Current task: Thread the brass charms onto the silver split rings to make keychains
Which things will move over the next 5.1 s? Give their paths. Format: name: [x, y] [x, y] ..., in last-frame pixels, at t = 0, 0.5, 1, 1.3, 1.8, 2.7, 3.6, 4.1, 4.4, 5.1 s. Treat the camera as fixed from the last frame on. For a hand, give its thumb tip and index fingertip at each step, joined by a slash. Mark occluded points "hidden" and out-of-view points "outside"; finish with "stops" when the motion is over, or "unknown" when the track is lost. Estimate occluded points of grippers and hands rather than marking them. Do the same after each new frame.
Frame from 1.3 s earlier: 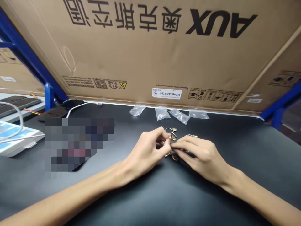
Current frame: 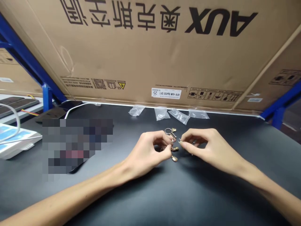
small brass charm: [181, 142] [174, 152] [176, 152] [173, 144] [172, 145] [176, 150] hidden hidden hidden [172, 153]
small brass charm: hidden hidden hidden hidden [187, 145] [177, 143] [175, 146] [174, 144] [175, 144] [175, 146]
left hand: [177, 148]/[173, 151] [173, 151]/[174, 155] [172, 149]/[174, 152] [172, 141]/[173, 143] [172, 140]/[173, 144] [172, 152]/[173, 155] [170, 149]/[171, 151] [172, 144]/[179, 137] [169, 138]/[170, 141] [166, 141]/[171, 142]
right hand: [184, 144]/[182, 147] [182, 153]/[179, 155] [187, 152]/[180, 153] [191, 141]/[184, 137] [192, 145]/[190, 148] [182, 142]/[181, 144] [178, 151]/[175, 147] [176, 149]/[173, 147] [180, 144]/[176, 144] [177, 146]/[177, 151]

